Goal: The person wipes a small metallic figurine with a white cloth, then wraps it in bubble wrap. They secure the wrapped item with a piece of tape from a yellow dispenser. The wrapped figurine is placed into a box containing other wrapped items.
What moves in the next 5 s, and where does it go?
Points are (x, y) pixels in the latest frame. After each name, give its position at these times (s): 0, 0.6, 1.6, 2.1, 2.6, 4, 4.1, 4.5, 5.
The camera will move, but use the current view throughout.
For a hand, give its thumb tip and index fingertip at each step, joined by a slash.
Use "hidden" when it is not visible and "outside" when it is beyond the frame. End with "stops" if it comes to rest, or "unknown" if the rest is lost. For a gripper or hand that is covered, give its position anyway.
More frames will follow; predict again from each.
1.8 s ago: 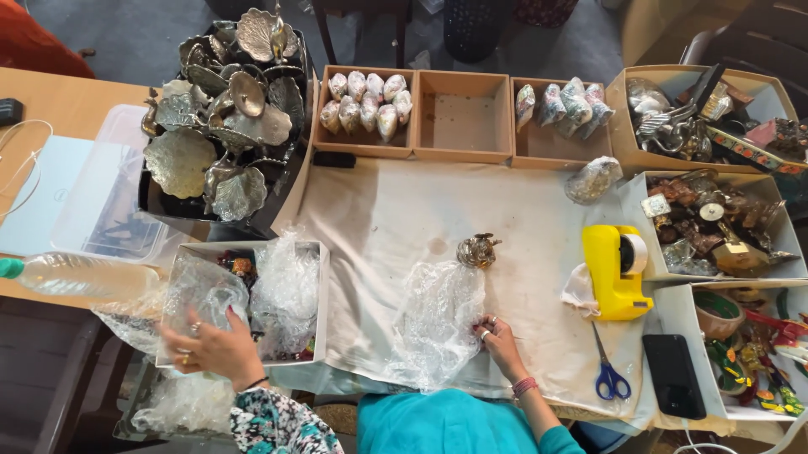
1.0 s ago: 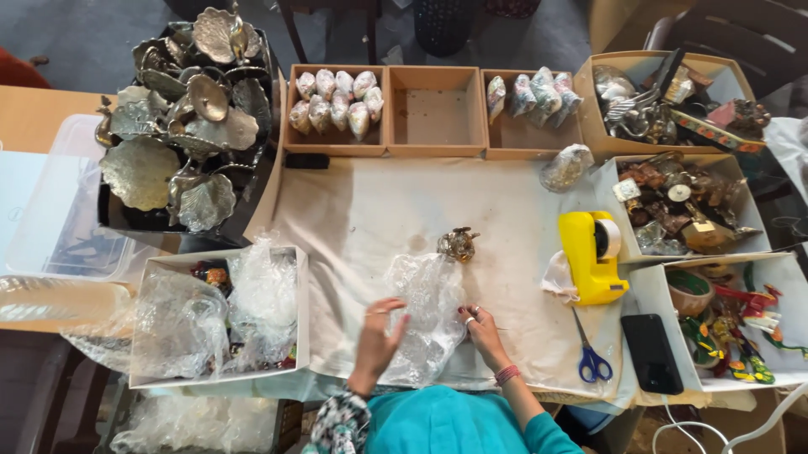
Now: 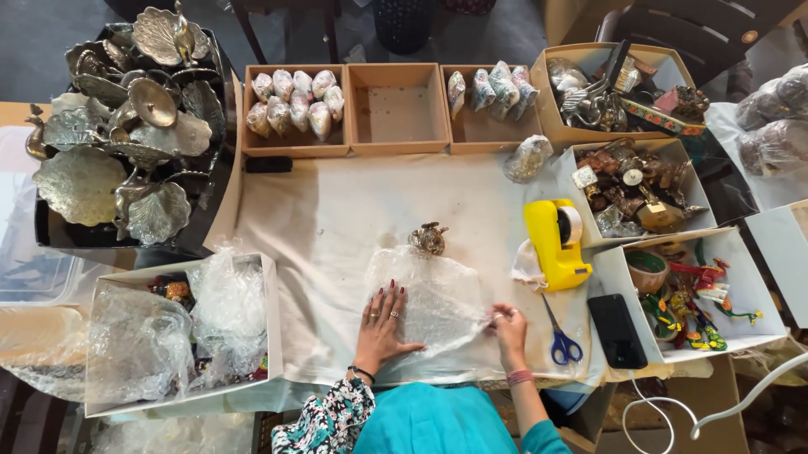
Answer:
small metallic figurine: (428, 238) (428, 238) (428, 238) (428, 238) (424, 237) (424, 275) (420, 276) stops
clear bubble wrap sheet: (427, 309) (406, 322) (395, 317) (421, 316) (404, 304) (420, 289) stops
left hand: (424, 349)/(401, 289) (388, 367)/(373, 311) (377, 278)/(355, 248) (431, 322)/(419, 280) (428, 319)/(416, 279) (390, 281)/(401, 278) (390, 281)/(401, 279) (395, 288)/(394, 281) (397, 301)/(390, 289)
right hand: (488, 309)/(488, 305) (424, 316)/(429, 285) unknown

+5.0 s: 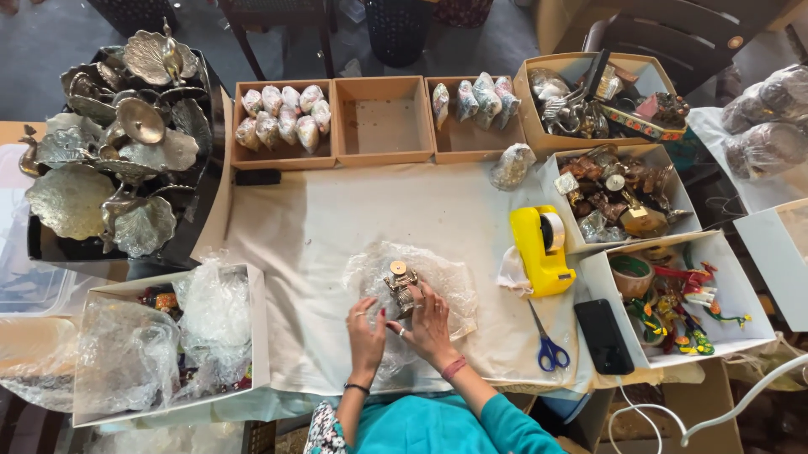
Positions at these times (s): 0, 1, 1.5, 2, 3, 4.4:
left hand: (382, 313)/(375, 301) (375, 355)/(351, 344) (382, 360)/(364, 359) (379, 367)/(364, 359) (416, 313)/(421, 302) (423, 324)/(419, 293)
right hand: (393, 324)/(412, 286) (453, 335)/(460, 317) (470, 321)/(478, 310) (438, 354)/(437, 323) (419, 290)/(420, 289) (423, 283)/(440, 288)

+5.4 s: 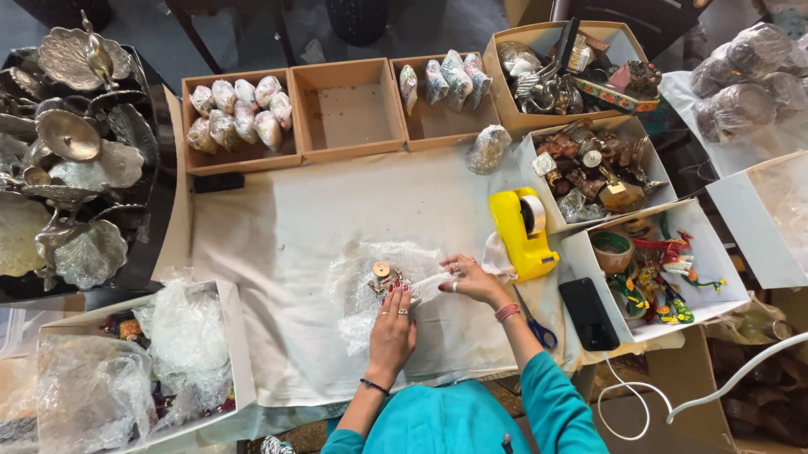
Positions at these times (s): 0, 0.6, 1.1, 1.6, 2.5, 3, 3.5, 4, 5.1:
clear bubble wrap sheet: (386, 289) (390, 286) (388, 287) (382, 285) (373, 288) (368, 295) (372, 293) (368, 296) (367, 299)
left hand: (413, 323)/(406, 290) (414, 323)/(407, 289) (412, 324)/(405, 288) (415, 322)/(408, 291) (392, 288)/(356, 273) (353, 280)/(354, 278) (358, 273)/(340, 279) (347, 297)/(346, 307) (334, 303)/(332, 295)
right hand: (442, 287)/(446, 275) (471, 272)/(476, 268) (423, 278)/(431, 272) (418, 275)/(427, 272) (390, 323)/(394, 292) (387, 323)/(385, 296) (390, 322)/(385, 298) (390, 321)/(386, 295) (387, 329)/(377, 303)

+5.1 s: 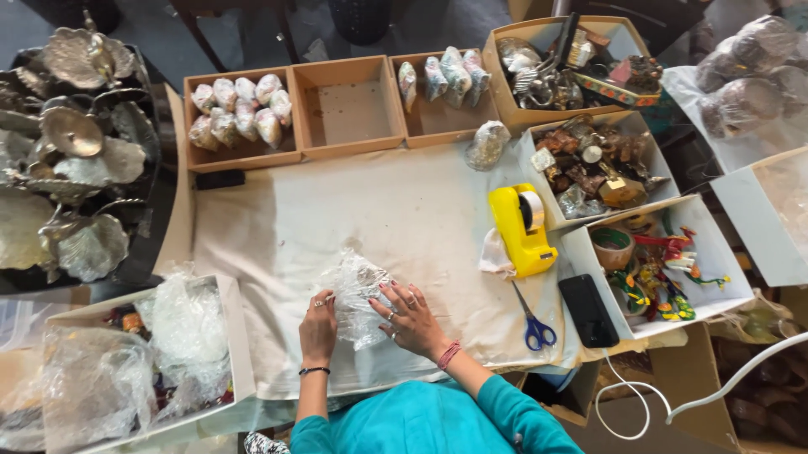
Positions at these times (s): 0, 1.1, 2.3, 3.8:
left hand: (330, 301)/(328, 294) (312, 265)/(317, 276) (375, 356)/(361, 329) (379, 327)/(378, 324)
right hand: (381, 328)/(371, 302) (382, 327)/(376, 317) (386, 327)/(376, 313) (395, 322)/(387, 316)

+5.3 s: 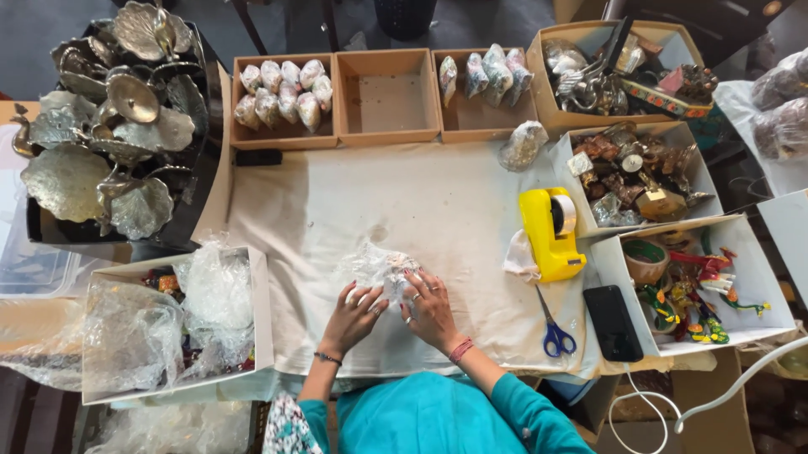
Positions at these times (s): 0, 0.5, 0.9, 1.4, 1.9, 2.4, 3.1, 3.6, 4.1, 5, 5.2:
clear bubble wrap sheet: (383, 276) (398, 276) (404, 279) (402, 276) (396, 270) (398, 272) (400, 273) (403, 271) (405, 275) stops
left hand: (375, 308)/(383, 300) (397, 281)/(400, 280) (409, 281)/(410, 274) (416, 257)/(413, 248) (390, 278)/(382, 267) (394, 265)/(385, 261) (351, 228)/(348, 206) (393, 262)/(398, 269) (396, 260)/(393, 252) (410, 285)/(414, 259) (414, 290)/(416, 261)
right hand: (406, 308)/(406, 299) (402, 310)/(400, 294) (402, 308)/(413, 287) (402, 311)/(406, 282) (400, 309)/(407, 275) (401, 307)/(408, 273) (412, 311)/(404, 279) (417, 311)/(405, 279) (419, 312)/(406, 279) (421, 311)/(413, 282) (421, 311)/(414, 281)

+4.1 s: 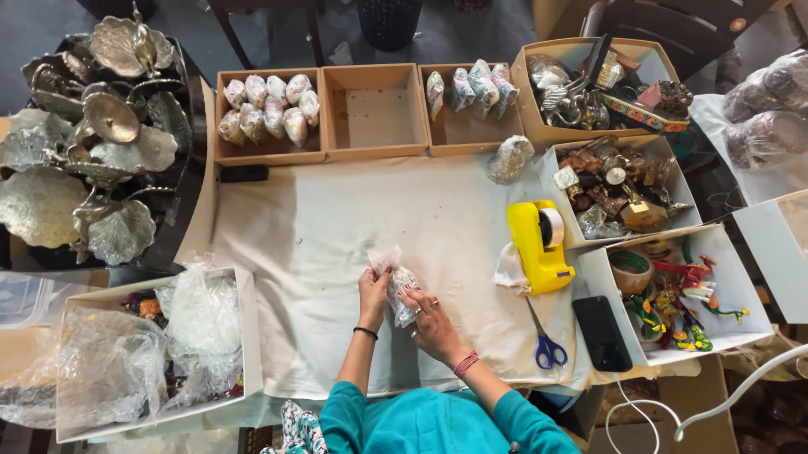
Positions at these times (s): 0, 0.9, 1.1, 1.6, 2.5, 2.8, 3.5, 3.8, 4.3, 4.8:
left hand: (389, 272)/(386, 263) (405, 298)/(408, 272) (409, 304)/(410, 274) (414, 305)/(413, 279) (408, 305)/(402, 273) (397, 302)/(396, 276) (408, 313)/(404, 310) (406, 305)/(402, 304) (415, 330)/(409, 308) (405, 303)/(401, 304)
right hand: (414, 325)/(401, 294) (416, 324)/(408, 296) (416, 325)/(409, 295) (418, 291)/(426, 274) (426, 313)/(414, 301) (414, 322)/(413, 300) (421, 314)/(413, 300) (420, 307)/(415, 299) (429, 308)/(415, 299) (428, 308)/(415, 299)

